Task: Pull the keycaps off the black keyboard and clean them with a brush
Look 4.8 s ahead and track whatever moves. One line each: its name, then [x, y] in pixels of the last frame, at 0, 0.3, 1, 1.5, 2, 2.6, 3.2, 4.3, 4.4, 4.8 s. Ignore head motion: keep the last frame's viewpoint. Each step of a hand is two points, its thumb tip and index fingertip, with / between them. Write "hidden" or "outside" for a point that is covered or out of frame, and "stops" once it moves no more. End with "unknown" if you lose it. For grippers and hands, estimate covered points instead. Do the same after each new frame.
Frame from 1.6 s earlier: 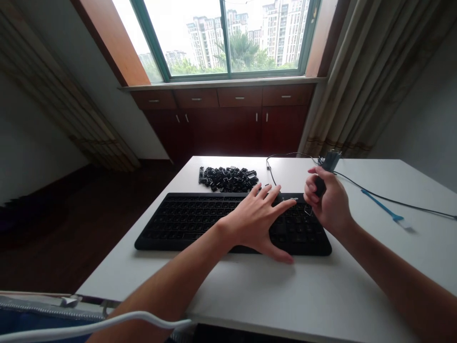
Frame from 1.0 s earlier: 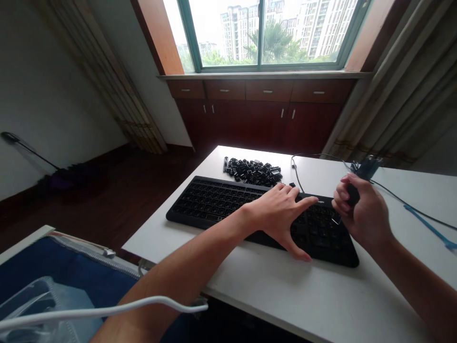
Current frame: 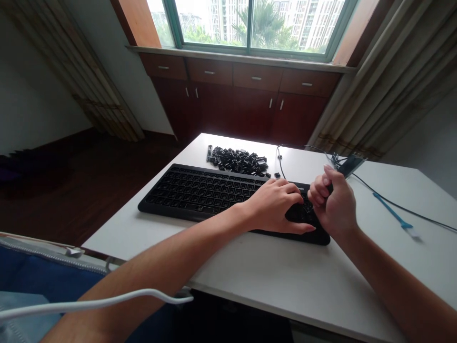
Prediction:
dark gray keycap puller: [333, 179] [332, 180] [323, 177] [325, 176] [321, 177] [318, 181] [307, 187] [296, 178] [295, 178] [301, 180]
left hand: [314, 233]/[303, 206] [316, 234]/[308, 194] [320, 236]/[310, 178] [327, 242]/[307, 175] [327, 238]/[311, 178] [329, 243]/[307, 189] [332, 239]/[317, 194] [320, 182]/[312, 195] [318, 181]/[312, 193] [321, 187]/[310, 198]
right hand: [325, 165]/[329, 186] [320, 167]/[325, 188] [309, 166]/[314, 190] [316, 164]/[318, 186] [310, 169]/[310, 191] [299, 177]/[308, 195] [291, 188]/[296, 193] [281, 177]/[281, 190] [282, 176]/[282, 190] [285, 178]/[290, 193]

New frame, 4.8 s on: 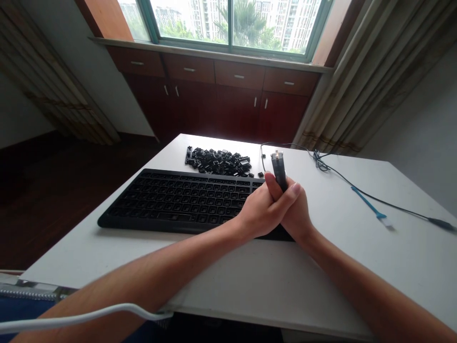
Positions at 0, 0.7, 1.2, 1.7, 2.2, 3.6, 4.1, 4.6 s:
dark gray keycap puller: [281, 180] [284, 177] [317, 170] [317, 169] [322, 168] [310, 171] [308, 173] [301, 173]
black keycap: hidden hidden [276, 203] [247, 169] [228, 163] hidden hidden hidden
left hand: [300, 186]/[292, 197] [301, 188]/[294, 192] [281, 211]/[281, 203] [254, 173]/[258, 172] [234, 162]/[233, 161] [297, 230]/[281, 219] [296, 229]/[286, 218] [296, 226]/[286, 218]
right hand: [265, 179]/[271, 194] [268, 173]/[279, 192] [315, 156]/[307, 183] [312, 158]/[303, 181] [326, 154]/[314, 167] [304, 163]/[300, 186] [308, 160]/[300, 182] [291, 166]/[293, 184]

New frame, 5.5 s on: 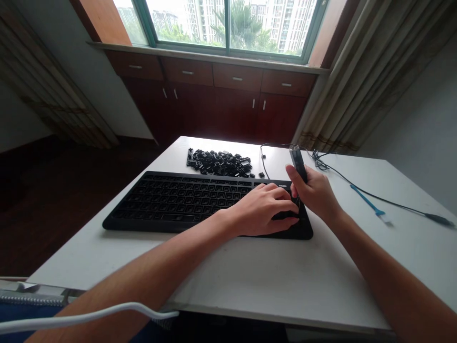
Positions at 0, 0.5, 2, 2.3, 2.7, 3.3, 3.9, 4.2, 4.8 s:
dark gray keycap puller: [301, 172] [302, 173] [294, 172] [279, 174] [283, 177] [288, 175] [317, 168] [318, 167] [328, 168]
black keycap: hidden hidden hidden hidden hidden hidden [290, 201] [255, 169] [249, 170]
left hand: [298, 222]/[300, 214] [297, 217]/[294, 210] [279, 202]/[282, 193] [284, 179]/[279, 173] [303, 191]/[287, 180] [304, 194]/[292, 196] [293, 207]/[293, 202] [260, 172]/[264, 167] [257, 172]/[257, 167]
right hand: [288, 169]/[296, 187] [289, 170]/[297, 185] [283, 167]/[286, 182] [269, 171]/[273, 180] [272, 174]/[280, 182] [276, 170]/[286, 182] [310, 157]/[309, 178] [308, 159]/[309, 178] [320, 156]/[321, 176]

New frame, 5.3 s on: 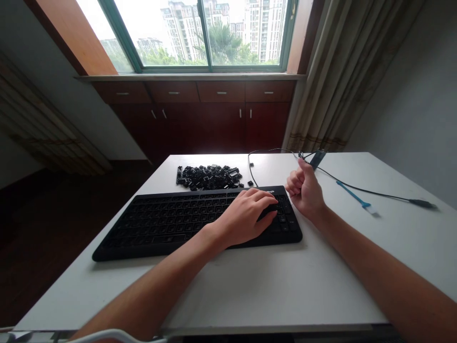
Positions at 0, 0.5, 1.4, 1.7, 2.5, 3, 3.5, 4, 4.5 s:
dark gray keycap puller: [309, 171] [307, 169] [289, 180] [286, 185] [298, 196] [305, 196] [320, 177] [317, 176] [320, 173]
black keycap: hidden hidden hidden hidden hidden hidden hidden [287, 205] [266, 192]
left hand: [277, 213]/[280, 204] [278, 210]/[289, 207] [276, 199]/[274, 185] [294, 204]/[287, 184] [311, 224]/[292, 191] [314, 227]/[291, 200] [305, 222]/[290, 198] [292, 212]/[288, 204] [268, 195]/[270, 192]
right hand: [299, 157]/[306, 182] [293, 161]/[303, 180] [270, 175]/[278, 190] [266, 180]/[275, 196] [282, 181]/[290, 201] [288, 179]/[293, 202] [298, 164]/[308, 188] [299, 165]/[310, 185] [301, 164]/[310, 183]

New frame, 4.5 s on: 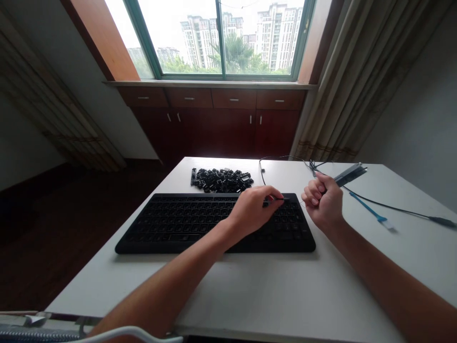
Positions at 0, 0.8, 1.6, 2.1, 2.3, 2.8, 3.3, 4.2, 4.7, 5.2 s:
dark gray keycap puller: [335, 183] [324, 182] [316, 181] [327, 187] [324, 187] [322, 188] [315, 192] [313, 197] [312, 191] [316, 209]
black keycap: [279, 198] [233, 178] hidden hidden hidden hidden hidden hidden hidden hidden
left hand: [282, 201]/[283, 199] [235, 178]/[235, 176] [305, 238]/[295, 217] [309, 246]/[298, 221] [307, 246]/[299, 222] [307, 248]/[305, 224] [307, 247]/[305, 224] [316, 233]/[303, 204] [302, 216]/[301, 200] [327, 252]/[308, 207]
right hand: [315, 173]/[324, 192] [304, 175]/[314, 192] [301, 174]/[307, 191] [310, 178]/[314, 198] [308, 180]/[315, 201] [303, 181]/[312, 201] [303, 181]/[307, 205] [300, 189]/[302, 214] [314, 181]/[302, 206] [294, 197]/[301, 219]

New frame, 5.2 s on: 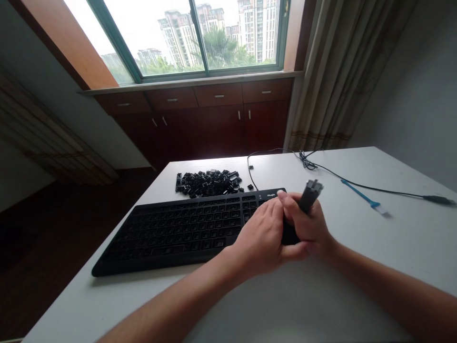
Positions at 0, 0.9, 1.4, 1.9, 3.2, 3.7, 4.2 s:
dark gray keycap puller: [303, 206] [324, 206] [328, 185] [325, 184] [310, 184] [303, 187] [301, 194]
left hand: [318, 251]/[297, 203] [316, 255]/[293, 197] [302, 238]/[295, 220] [292, 227]/[300, 214] [272, 210]/[269, 204] [293, 240]/[282, 230] [293, 240]/[280, 232]
right hand: [279, 196]/[289, 217] [300, 185]/[310, 217] [302, 176]/[318, 199] [302, 176]/[317, 198] [295, 174]/[294, 185] [286, 175]/[295, 199] [284, 187]/[291, 207]

